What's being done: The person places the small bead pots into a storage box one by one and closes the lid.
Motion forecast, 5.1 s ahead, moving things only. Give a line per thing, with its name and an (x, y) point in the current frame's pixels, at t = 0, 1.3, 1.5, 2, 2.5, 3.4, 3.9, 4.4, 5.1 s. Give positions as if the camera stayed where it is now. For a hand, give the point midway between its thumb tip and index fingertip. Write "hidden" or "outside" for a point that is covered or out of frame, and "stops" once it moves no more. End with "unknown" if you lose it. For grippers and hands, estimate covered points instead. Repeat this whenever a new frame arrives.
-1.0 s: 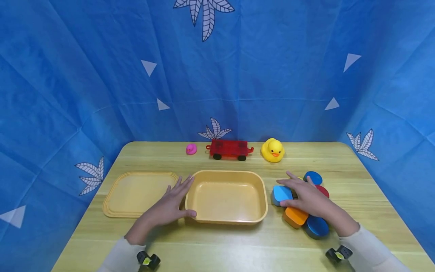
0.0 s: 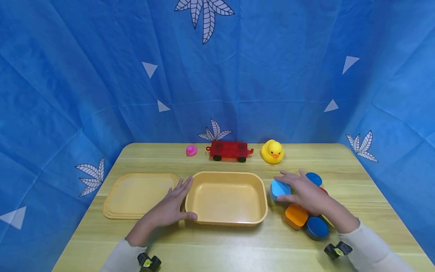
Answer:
light blue square pot: (280, 190) (238, 182) (229, 183) (211, 187) (203, 189) stops
right hand: (276, 187) (235, 180) (227, 181) (209, 186) (201, 187) (202, 186) (217, 182) (239, 180) (268, 180)

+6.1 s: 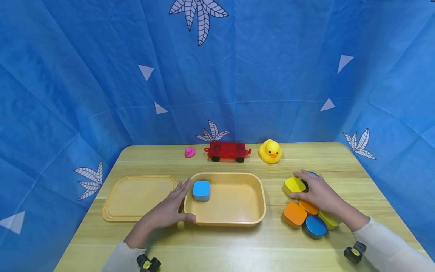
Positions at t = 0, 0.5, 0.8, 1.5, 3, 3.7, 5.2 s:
yellow square pot: (294, 187) (294, 187) (292, 184) (280, 179) (228, 188) (223, 190) (223, 191)
right hand: (291, 183) (292, 184) (289, 181) (278, 176) (230, 185) (223, 188) (236, 184)

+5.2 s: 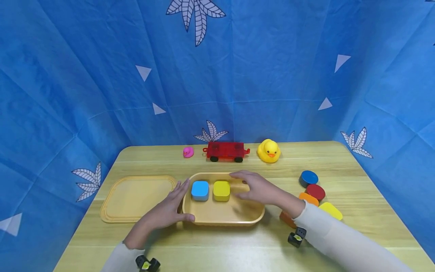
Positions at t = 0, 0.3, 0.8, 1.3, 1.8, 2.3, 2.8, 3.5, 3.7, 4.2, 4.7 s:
orange square pot: (287, 219) (287, 219) (287, 219) (287, 219) (287, 219) (293, 214) (290, 212) (281, 198) (278, 194) (261, 186) (247, 186)
right hand: (234, 184) (244, 184) (264, 187) (286, 195) (290, 207) (288, 211) (286, 209) (278, 196) (275, 192) (258, 184) (245, 185)

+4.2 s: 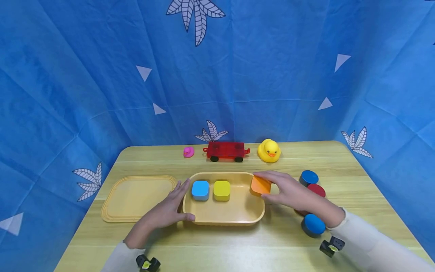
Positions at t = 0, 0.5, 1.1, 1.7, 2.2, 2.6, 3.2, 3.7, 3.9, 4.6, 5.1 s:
orange square pot: (260, 186) (247, 186) (235, 190) stops
right hand: (258, 184) (245, 185) (234, 187) (232, 188) (232, 187) (235, 186) (244, 184) (256, 185) (262, 186) (289, 194) (298, 200)

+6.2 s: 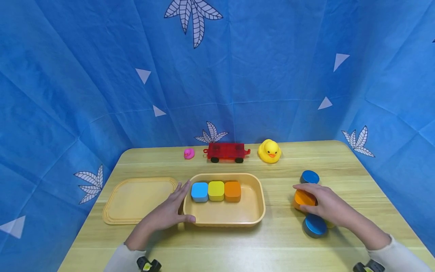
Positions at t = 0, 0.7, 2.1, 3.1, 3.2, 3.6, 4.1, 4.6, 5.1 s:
orange square pot: (304, 200) (295, 190) (253, 182) (249, 191) stops
right hand: (296, 196) (289, 186) (251, 180) (246, 188) (246, 188) (246, 189) (249, 186) (260, 180) (281, 174)

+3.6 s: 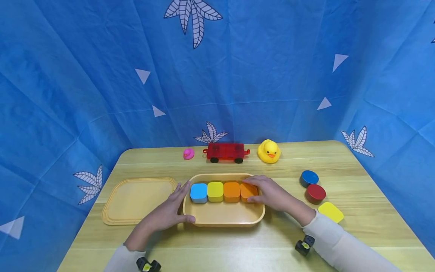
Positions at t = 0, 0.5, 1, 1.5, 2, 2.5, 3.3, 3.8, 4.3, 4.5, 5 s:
dark blue round pot: (309, 178) (309, 178) (309, 178) (309, 178) (309, 178) (309, 178) (306, 174) (291, 172) (270, 176) (257, 179) (229, 191)
right hand: (245, 189) (248, 186) (260, 180) (281, 174) (298, 172) (302, 175) (299, 170) (284, 169) (264, 172) (252, 176) (225, 190)

